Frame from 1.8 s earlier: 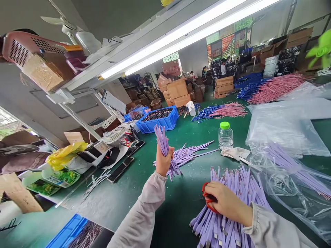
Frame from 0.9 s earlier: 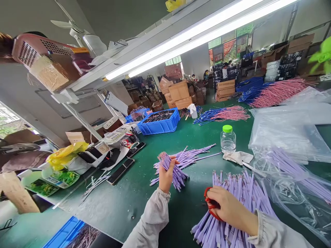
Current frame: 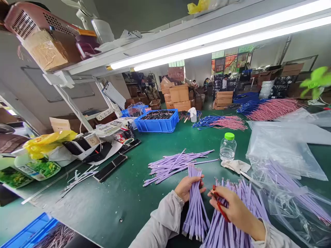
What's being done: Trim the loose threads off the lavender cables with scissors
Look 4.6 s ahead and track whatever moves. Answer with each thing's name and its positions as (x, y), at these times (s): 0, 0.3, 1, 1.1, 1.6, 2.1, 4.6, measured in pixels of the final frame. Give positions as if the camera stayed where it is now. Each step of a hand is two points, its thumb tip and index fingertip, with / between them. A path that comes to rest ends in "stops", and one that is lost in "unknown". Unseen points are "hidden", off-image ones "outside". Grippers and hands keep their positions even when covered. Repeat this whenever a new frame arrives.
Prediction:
red-handled scissors: (219, 203) (230, 186) (225, 188) (227, 188) (220, 186) (219, 188) (234, 194)
small bundle of lavender cables: (195, 201) (198, 203) (200, 206) (201, 207) (197, 203) (198, 204) (195, 205)
left hand: (201, 178)/(203, 176) (207, 180)/(204, 182) (213, 186)/(210, 184) (212, 186)/(210, 183) (208, 179)/(206, 182) (208, 181)/(206, 182) (205, 183)/(204, 184)
right hand: (212, 200)/(213, 201) (219, 184)/(217, 176) (219, 185)/(214, 179) (220, 185)/(216, 181) (226, 189)/(221, 182) (226, 190)/(220, 185) unknown

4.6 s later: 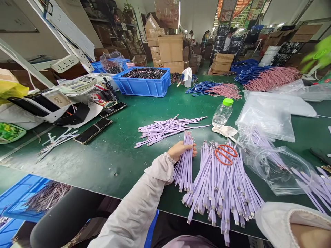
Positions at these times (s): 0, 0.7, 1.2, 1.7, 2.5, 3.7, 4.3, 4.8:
red-handled scissors: (223, 152) (223, 152) (223, 152) (221, 153) (219, 143) (214, 148) stops
left hand: (197, 145)/(195, 146) (196, 145)/(196, 147) (197, 145)/(198, 144) (200, 145)/(196, 146) (202, 147)/(199, 145) stops

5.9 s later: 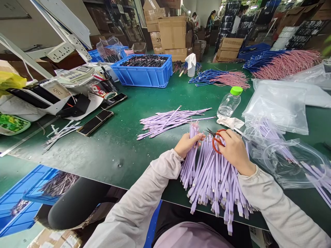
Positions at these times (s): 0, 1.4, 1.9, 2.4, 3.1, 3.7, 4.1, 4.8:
left hand: (205, 134)/(205, 138) (208, 146)/(206, 144) (209, 149)/(204, 145) (209, 148)/(204, 145) (207, 142)/(205, 140) (207, 142)/(206, 139) (208, 142)/(206, 140) (209, 142)/(205, 142)
right hand: (219, 140)/(216, 135) (215, 141)/(210, 134) (213, 144)/(207, 140) (212, 144)/(210, 145) (215, 142)/(209, 135) (214, 141)/(209, 134) (215, 141)/(210, 136) (213, 142)/(208, 134)

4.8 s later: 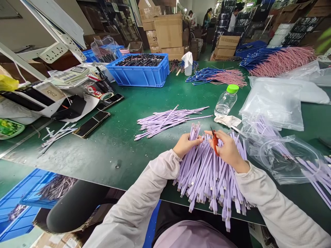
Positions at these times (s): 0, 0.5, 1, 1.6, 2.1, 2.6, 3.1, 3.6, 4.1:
left hand: (206, 140)/(203, 141) (206, 140)/(203, 141) (204, 137)/(203, 137) (201, 134)/(200, 135) (202, 134)/(200, 135) (203, 139)/(204, 137) (205, 143)/(200, 144) (206, 138)/(203, 139) (203, 134)/(200, 136)
right hand: (211, 141)/(205, 132) (211, 141)/(206, 134) (211, 141)/(207, 136) (216, 142)/(211, 140) (215, 142)/(211, 142) (216, 139)/(217, 142) (217, 136)/(212, 130) (214, 139)/(208, 130) (211, 141)/(207, 135)

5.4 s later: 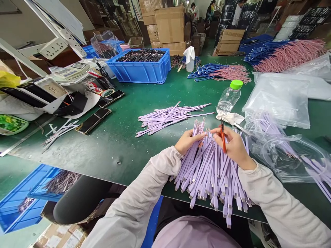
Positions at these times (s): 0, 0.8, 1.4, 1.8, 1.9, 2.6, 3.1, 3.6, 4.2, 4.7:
red-handled scissors: (223, 136) (216, 135) (223, 131) (223, 134) (222, 135) (222, 135) (223, 137) (215, 140) (214, 137) (214, 138)
right hand: (214, 136)/(210, 132) (219, 134)/(215, 128) (222, 131)/(220, 128) (217, 133)/(213, 124) (217, 134)/(212, 125) (219, 133)/(215, 129) (218, 134)/(213, 130) (212, 139)/(208, 137) (217, 139)/(214, 134) (217, 139)/(214, 136)

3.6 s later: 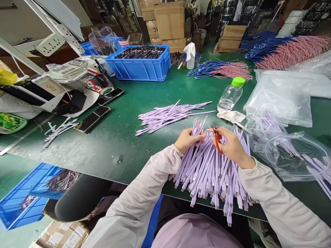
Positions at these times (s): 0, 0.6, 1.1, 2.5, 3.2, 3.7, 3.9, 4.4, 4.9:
red-handled scissors: (217, 139) (215, 136) (215, 136) (220, 136) (214, 135) (215, 136) (216, 134) (223, 131) (223, 134)
left hand: (208, 136)/(204, 136) (206, 132)/(203, 133) (207, 133)/(203, 135) (208, 130)/(205, 133) (206, 130)/(202, 130) (205, 130)/(202, 130) (205, 130)/(203, 130) (203, 140)/(203, 134) (207, 136)/(205, 134)
right hand: (213, 138)/(209, 135) (219, 137)/(215, 132) (218, 138)/(215, 135) (217, 134)/(212, 129) (218, 137)/(216, 131) (219, 136)/(216, 134) (220, 135)/(218, 134) (224, 132)/(219, 127) (219, 133)/(214, 124)

